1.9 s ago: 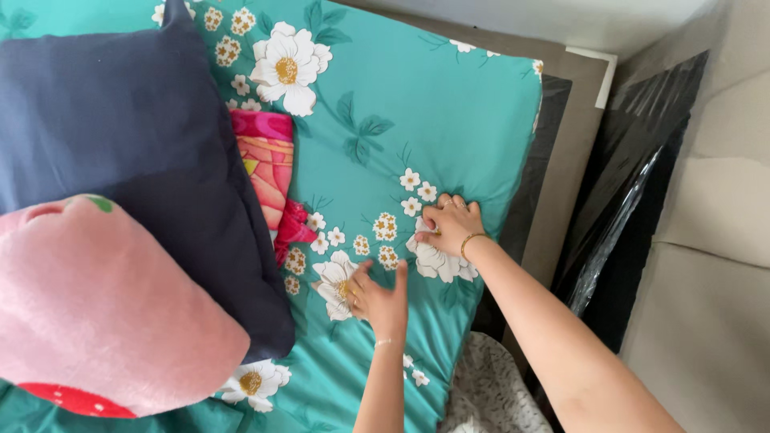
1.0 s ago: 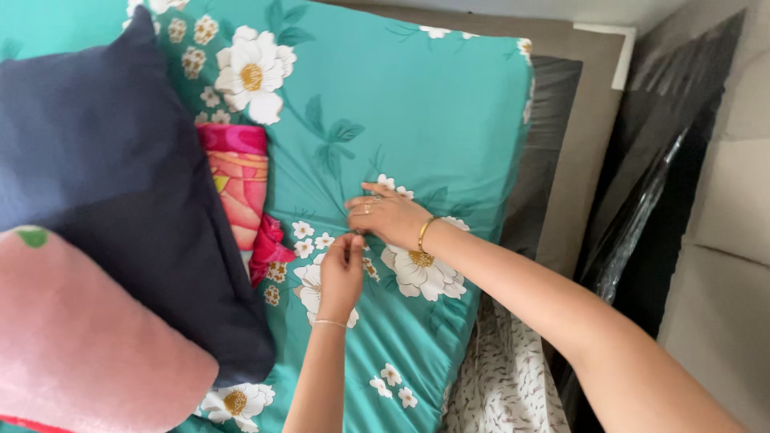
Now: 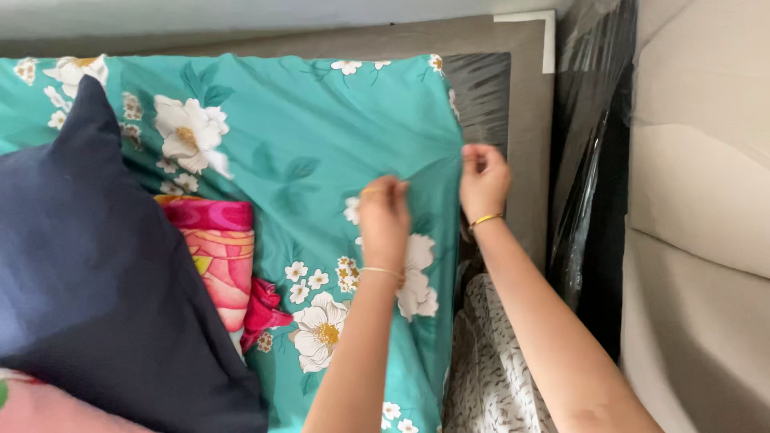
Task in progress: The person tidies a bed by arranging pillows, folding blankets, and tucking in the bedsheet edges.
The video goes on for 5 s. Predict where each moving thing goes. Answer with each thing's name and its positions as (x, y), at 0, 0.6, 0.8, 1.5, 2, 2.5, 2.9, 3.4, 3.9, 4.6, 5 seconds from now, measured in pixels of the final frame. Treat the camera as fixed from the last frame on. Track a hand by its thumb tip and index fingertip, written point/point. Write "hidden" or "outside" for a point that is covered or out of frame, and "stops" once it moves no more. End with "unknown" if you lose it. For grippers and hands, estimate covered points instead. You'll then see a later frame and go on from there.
teal floral bedsheet: (319, 204) (297, 205) (293, 205) (275, 219) (288, 207) (306, 222) (338, 237) (335, 342) (283, 375) (298, 394) (302, 395)
left hand: (408, 179)/(403, 182) (435, 138)/(414, 78) (449, 135)/(422, 77) (442, 117)/(432, 103) (443, 104)/(434, 81) (356, 338)/(291, 331) (416, 364)/(330, 331) (406, 328)/(315, 300) (391, 310)/(299, 281) outside/(431, 432) outside/(435, 429)
right hand: (465, 148)/(471, 152) (454, 138)/(452, 135) (454, 141)/(449, 148) (446, 137)/(453, 144) (460, 216)/(452, 224) (456, 247)/(451, 244) (470, 244)/(457, 247) (466, 312)/(460, 309) (453, 281)/(451, 277) (453, 414)/(452, 407) (457, 395)/(452, 397)

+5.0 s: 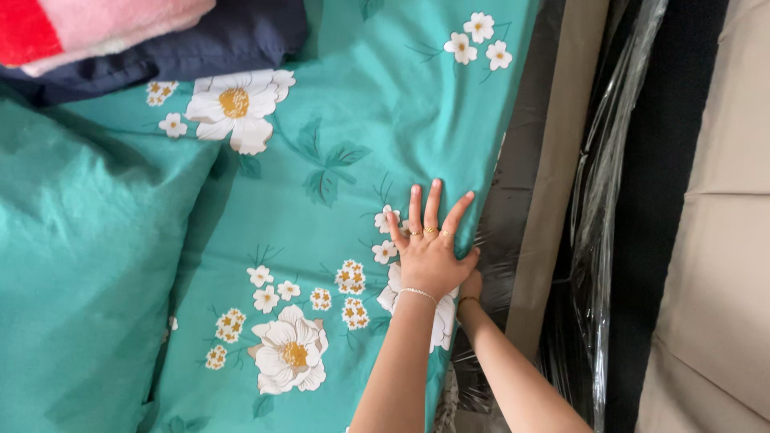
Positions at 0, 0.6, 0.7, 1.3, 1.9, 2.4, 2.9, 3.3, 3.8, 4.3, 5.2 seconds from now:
teal floral bedsheet: (301, 216) (298, 207) (297, 209) (260, 289) (259, 301) (250, 316) (280, 280) (254, 262) (294, 137) stops
left hand: (475, 255)/(471, 195) (426, 342)/(400, 308) (418, 355)/(397, 325) (424, 401)/(420, 374) outside (359, 431)/(361, 419) (360, 415)/(362, 417) (348, 428)/(343, 418) outside outside outside
right hand: (458, 260)/(451, 266) (491, 205)/(485, 217) (504, 194)/(498, 207) (429, 289)/(420, 276) (427, 392)/(415, 395) (434, 426)/(424, 420) (428, 387)/(424, 373) (415, 388)/(413, 388) outside outside outside

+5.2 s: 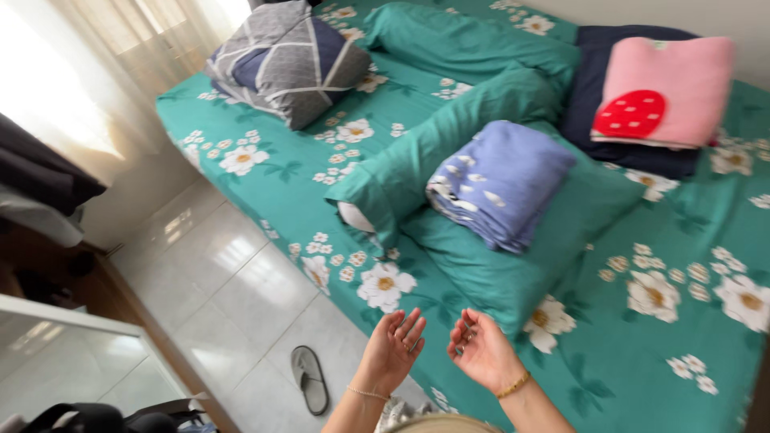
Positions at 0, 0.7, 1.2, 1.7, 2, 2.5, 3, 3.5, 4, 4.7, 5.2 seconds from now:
left hand: (396, 315)/(403, 315) (195, 260)/(202, 257) (108, 246)/(108, 242) (117, 133)/(127, 132) (163, 103)/(168, 107) (249, 96)/(254, 100) (290, 111)/(294, 116) (333, 104)/(344, 95) (349, 128)/(370, 112) (346, 127)/(371, 119) (357, 134)/(379, 124)
right hand: (471, 312)/(468, 317) (315, 212)/(312, 219) (206, 144)/(204, 150) (225, 123)/(220, 127) (233, 97)/(229, 101) (248, 128)/(244, 126) (225, 177)/(226, 175) (310, 175)/(317, 181) (347, 141)/(359, 178) (349, 150)/(358, 183) (360, 163)/(371, 194)

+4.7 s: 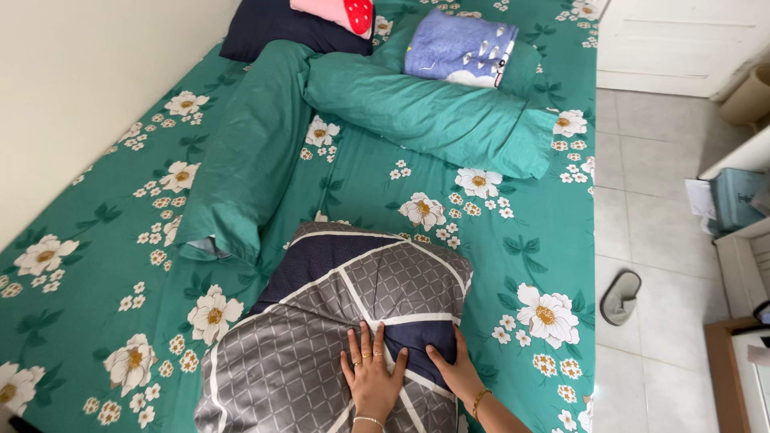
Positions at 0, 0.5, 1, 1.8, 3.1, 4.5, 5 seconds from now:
left hand: (406, 352)/(378, 325) (398, 346)/(374, 320) (406, 354)/(381, 331) (403, 354)/(383, 326) outside/(231, 406) (332, 279)/(337, 261) (251, 395)/(260, 362)
right hand: (428, 346)/(454, 327) (418, 346)/(447, 319) (420, 354)/(454, 327) (423, 356)/(457, 332) (270, 380)/(298, 344) (351, 289)/(371, 272) outside/(305, 421)

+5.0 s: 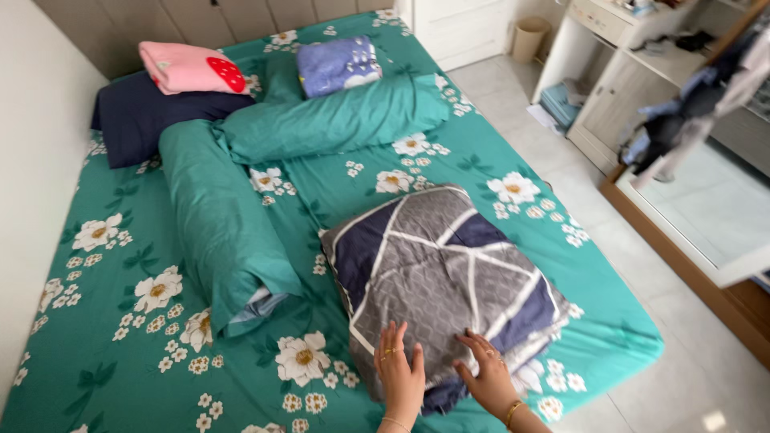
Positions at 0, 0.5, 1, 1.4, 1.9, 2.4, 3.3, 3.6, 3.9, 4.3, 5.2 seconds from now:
teal floral bedsheet: (301, 229) (301, 229) (301, 229) (301, 229) (301, 229) (301, 229) (418, 332) (415, 342) (437, 351) (426, 350) (428, 355)
folded gray and navy comforter: (443, 292) (443, 292) (443, 292) (390, 297) (404, 310) (414, 214) (460, 195) stops
left hand: (419, 346)/(404, 324) (521, 398)/(501, 378) (564, 388)/(551, 386) (467, 332)/(451, 379) (496, 300)/(492, 295) (499, 202)/(492, 199) (487, 394)/(477, 398) (453, 380)/(444, 387) (454, 381)/(449, 380) (450, 373)/(448, 376) outside
right hand: (457, 364)/(461, 338) (580, 396)/(567, 381) (681, 393)/(650, 389) (623, 311)/(603, 321) (533, 230)/(519, 237) (551, 144)/(537, 118) (511, 385)/(499, 379) (482, 394)/(480, 390) (484, 390)/(483, 388) (480, 393)/(482, 389) outside

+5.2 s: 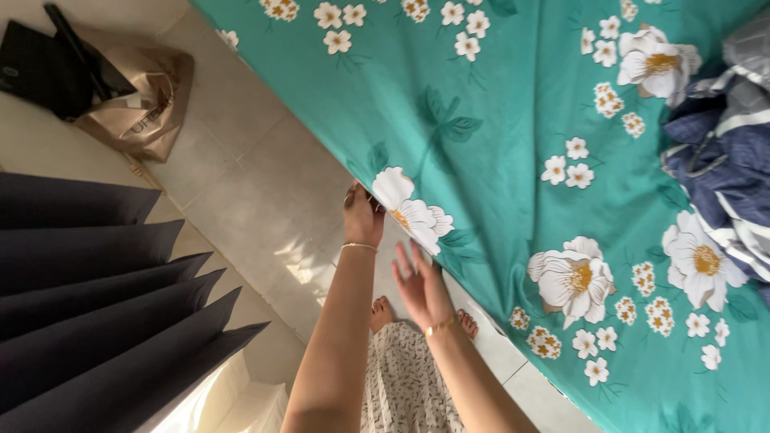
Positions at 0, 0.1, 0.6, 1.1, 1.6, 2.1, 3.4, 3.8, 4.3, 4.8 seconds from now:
teal floral bedsheet: (517, 168) (515, 171) (498, 173) (463, 166) (478, 150) (513, 167) (597, 282) (570, 287) (529, 226) (529, 226)
left hand: (357, 178)/(369, 175) (356, 181)/(365, 182) (342, 170)/(356, 169) (307, 167)/(354, 163) (331, 184)/(347, 189) (396, 229)/(405, 233) (503, 335)/(519, 330) (494, 351)/(513, 351) (512, 392)/(510, 384) outside
right hand: (419, 251)/(415, 240) (416, 235)/(417, 227) (400, 249)/(399, 227) (408, 263)/(398, 254) (385, 250)/(390, 238) (517, 326)/(504, 309) (648, 417)/(625, 406) (571, 355)/(558, 355) (681, 382)/(678, 384) outside

